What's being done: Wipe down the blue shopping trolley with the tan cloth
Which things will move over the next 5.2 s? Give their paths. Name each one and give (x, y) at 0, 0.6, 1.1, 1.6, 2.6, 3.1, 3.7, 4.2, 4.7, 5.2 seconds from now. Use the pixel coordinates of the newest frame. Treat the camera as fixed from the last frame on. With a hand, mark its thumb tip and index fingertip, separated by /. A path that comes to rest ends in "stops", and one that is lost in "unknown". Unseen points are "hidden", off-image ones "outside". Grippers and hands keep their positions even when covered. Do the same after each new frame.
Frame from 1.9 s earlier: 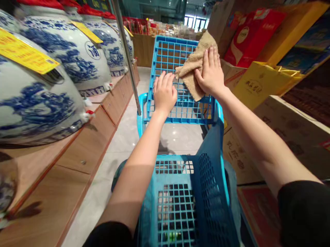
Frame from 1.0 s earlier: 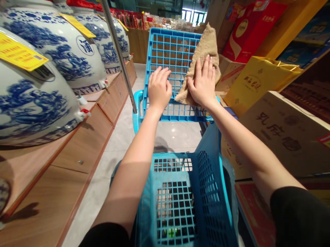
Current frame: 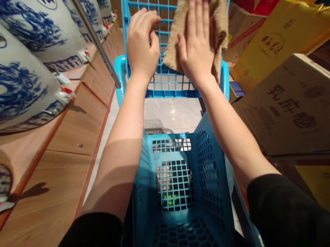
tan cloth: (199, 34) (205, 39) (198, 47) (183, 50) (175, 47) (172, 52) (176, 122) (170, 152) (168, 150) (173, 148)
left hand: (150, 39)/(159, 23) (153, 33)/(158, 14) (154, 31)/(162, 20) (155, 29)/(162, 15) (185, 71)/(198, 35) (190, 75)/(203, 46) (170, 128)/(174, 129) (157, 121)/(160, 117) (155, 125)/(158, 123) (153, 135)/(154, 136)
right hand: (179, 36)/(183, 2) (174, 42)/(171, 9) (186, 45)/(175, 27) (162, 63)/(145, 40) (221, 25)/(209, 6) (213, 22)/(203, 2) (177, 91)/(167, 87) (167, 136)/(169, 135) (160, 146)/(165, 135) (171, 141)/(179, 132)

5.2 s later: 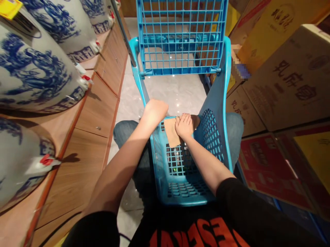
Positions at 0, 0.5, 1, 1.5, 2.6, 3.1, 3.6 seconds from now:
tan cloth: (178, 128) (175, 128) (172, 130) (170, 131) (153, 108) (149, 114) (149, 117)
left hand: (161, 110)/(162, 112) (161, 106)/(162, 105) (159, 109)/(163, 106) (161, 105)/(165, 102) (144, 108)/(155, 95) (142, 109)/(153, 101) (140, 110)/(152, 102)
right hand: (176, 121)/(184, 114) (174, 122)/(181, 114) (170, 124)/(176, 115) (166, 127)/(167, 117) (152, 103)/(144, 102) (151, 101)/(144, 97) (150, 99)/(142, 95)

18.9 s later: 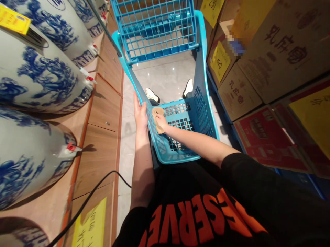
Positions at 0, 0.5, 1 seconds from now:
tan cloth: (158, 118) (157, 113) (155, 107)
right hand: (150, 117)/(148, 117) (151, 111)/(146, 109) (151, 112)/(145, 110)

